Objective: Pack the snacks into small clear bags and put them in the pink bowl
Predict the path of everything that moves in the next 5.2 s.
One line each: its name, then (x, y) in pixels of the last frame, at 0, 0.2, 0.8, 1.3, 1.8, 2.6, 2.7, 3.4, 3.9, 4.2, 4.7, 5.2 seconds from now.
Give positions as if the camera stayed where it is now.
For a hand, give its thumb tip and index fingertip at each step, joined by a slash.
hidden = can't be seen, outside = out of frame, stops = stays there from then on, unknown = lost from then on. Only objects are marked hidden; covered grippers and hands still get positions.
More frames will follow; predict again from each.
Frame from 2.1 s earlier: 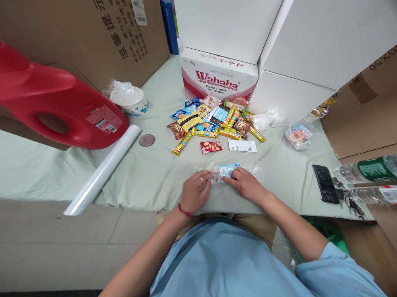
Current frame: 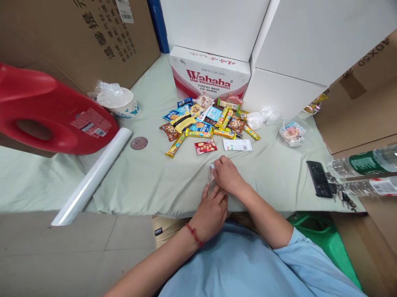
light blue snack packet: (214, 171) (222, 166) (314, 129) (292, 133) (290, 133) stops
clear plastic wrap sheet: (213, 172) (220, 168) (314, 129) (292, 133) hidden hidden hidden hidden hidden hidden hidden hidden
clear plastic wrap sheet: (255, 120) (255, 120) (255, 120) (255, 120) (256, 119) (240, 145) (228, 161) (220, 176) (206, 170) (212, 169) (216, 174) (224, 177)
crumpled clear plastic wrap: hidden hidden hidden hidden (267, 114) (246, 123) (242, 132) stops
left hand: (226, 205)/(231, 199) (206, 200)/(213, 198) (190, 189)/(194, 186) (190, 187)/(193, 184) (188, 189)/(193, 185) (204, 180)/(208, 179) (218, 175)/(219, 175) (201, 176)/(203, 181) (197, 174)/(197, 179) (211, 183)/(212, 188) (195, 180)/(197, 186) (214, 175)/(214, 176)
right hand: (212, 170)/(214, 169) (205, 180)/(211, 171) (323, 125)/(319, 124) (294, 135)/(297, 134) (272, 121)/(268, 116) (246, 153)/(250, 152) (235, 167)/(237, 167) (239, 163)/(241, 165) (233, 161)/(231, 171) (210, 175)/(213, 178) (233, 172)/(235, 173) (232, 173)/(234, 175)

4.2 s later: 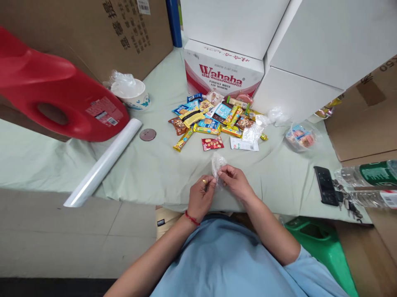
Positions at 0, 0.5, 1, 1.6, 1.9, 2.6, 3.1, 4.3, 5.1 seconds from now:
clear plastic wrap sheet: (218, 166) (223, 171) (231, 174) (218, 179) (219, 180) (214, 175) (214, 169) (218, 170) (213, 173)
left hand: (216, 180)/(217, 185) (201, 175)/(202, 181) (220, 172)/(220, 173) (203, 162)/(197, 169) (206, 173)/(205, 169) (181, 158)/(196, 162) (188, 160)/(204, 163) (209, 173)/(206, 177) (182, 191)/(181, 198)
right hand: (216, 171)/(218, 175) (240, 170)/(241, 172) (239, 171)/(240, 173) (250, 168)/(239, 172) (237, 164)/(238, 170) (248, 174)/(249, 178) (227, 173)/(226, 173) (230, 173)/(233, 175) (253, 163)/(243, 166)

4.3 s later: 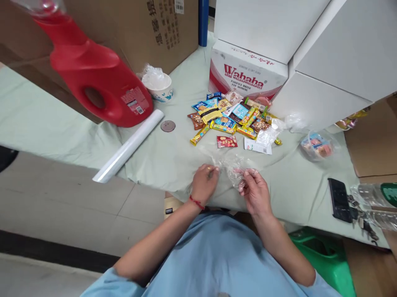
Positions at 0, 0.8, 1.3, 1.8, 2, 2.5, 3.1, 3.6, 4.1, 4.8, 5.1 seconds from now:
clear plastic wrap sheet: (231, 167) (227, 168) (228, 168) (221, 172) (236, 171) (247, 175) (244, 190) (243, 186) (222, 176) (230, 170) (237, 171)
left hand: (223, 168)/(219, 171) (197, 181)/(193, 188) (191, 176)/(186, 184) (172, 164)/(170, 164) (227, 168)/(228, 164) (227, 168)/(221, 163) (220, 186)/(220, 171) (217, 189)/(221, 174) (199, 189)/(201, 174) (197, 169)/(190, 157) (219, 161)/(221, 157)
right hand: (245, 170)/(246, 173) (267, 164)/(256, 166) (259, 181)/(255, 182) (258, 179)/(252, 185) (253, 177)/(249, 184) (271, 181)/(268, 189) (258, 157)/(256, 159) (234, 149)/(230, 150) (199, 141)/(193, 143) (202, 189)/(195, 176) (202, 188)/(198, 176)

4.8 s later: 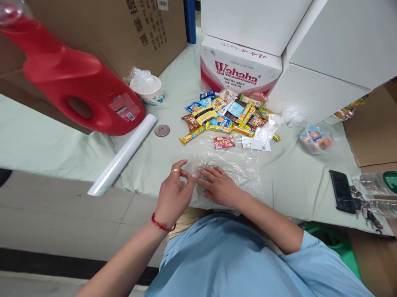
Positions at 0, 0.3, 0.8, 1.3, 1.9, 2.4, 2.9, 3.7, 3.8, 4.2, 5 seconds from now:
clear plastic wrap sheet: (230, 172) (236, 172) (230, 174) (229, 175) (231, 175) (228, 173) (229, 175) (230, 177) stops
pink and white snack packet: hidden hidden hidden hidden hidden hidden hidden (224, 165) (226, 167) (232, 172) (234, 172)
light blue snack packet: (236, 109) (236, 109) (236, 109) (230, 114) (223, 119) stops
left hand: (194, 175)/(187, 162) (217, 164)/(219, 159) (213, 169)/(215, 156) stops
right hand: (202, 193)/(194, 180) (202, 192)/(197, 180) (230, 139)/(227, 138) unknown

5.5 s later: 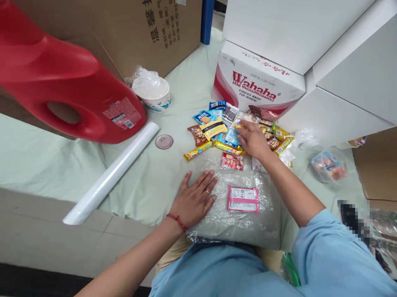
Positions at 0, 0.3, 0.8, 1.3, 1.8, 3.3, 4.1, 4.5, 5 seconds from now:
clear plastic wrap sheet: (234, 208) (235, 210) (233, 207) (235, 208) (235, 209) (233, 205) (235, 209) (236, 200) (236, 190)
red snack packet: (233, 162) (233, 162) (233, 162) (233, 162) (233, 161) (250, 203) (251, 211) stops
left hand: (214, 197)/(219, 180) (215, 197)/(220, 180) (213, 197)/(219, 180) (215, 197)/(220, 180) (216, 198)/(219, 180) (216, 198)/(221, 181) (200, 200)/(214, 188) (186, 224)/(211, 206) (208, 189)/(207, 192)
right hand: (237, 139)/(233, 133) (247, 149)/(240, 146) (238, 158)/(239, 162) (236, 158)/(235, 158) (229, 158)/(233, 157) (243, 209)/(239, 186) (269, 234)/(265, 227) (256, 222)/(250, 218) (261, 194)/(257, 186)

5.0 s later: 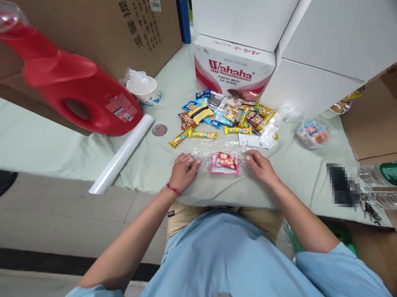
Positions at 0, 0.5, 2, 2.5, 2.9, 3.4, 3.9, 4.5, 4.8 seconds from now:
clear plastic wrap sheet: (223, 160) (221, 158) (224, 156) (215, 161) (223, 164) (226, 164) (230, 165) (229, 165) (213, 163)
pink and white snack packet: (225, 166) (225, 166) (225, 164) (216, 161) (218, 165) (218, 165) (226, 164) (224, 166) (212, 162)
left hand: (198, 161)/(199, 166) (196, 156)/(194, 164) (223, 171)/(228, 163) (222, 173)/(227, 166) (197, 157)/(195, 150) (207, 161)/(205, 164) (231, 180)/(234, 168) (229, 182)/(235, 170) (225, 187)/(229, 179)
right hand: (244, 160)/(243, 156) (240, 155)/(238, 148) (222, 144)/(224, 144) (228, 167)/(221, 162) (228, 171)/(218, 167) (229, 171)/(217, 167) (246, 177)/(238, 173) (240, 159)/(240, 160) (215, 158)/(215, 158)

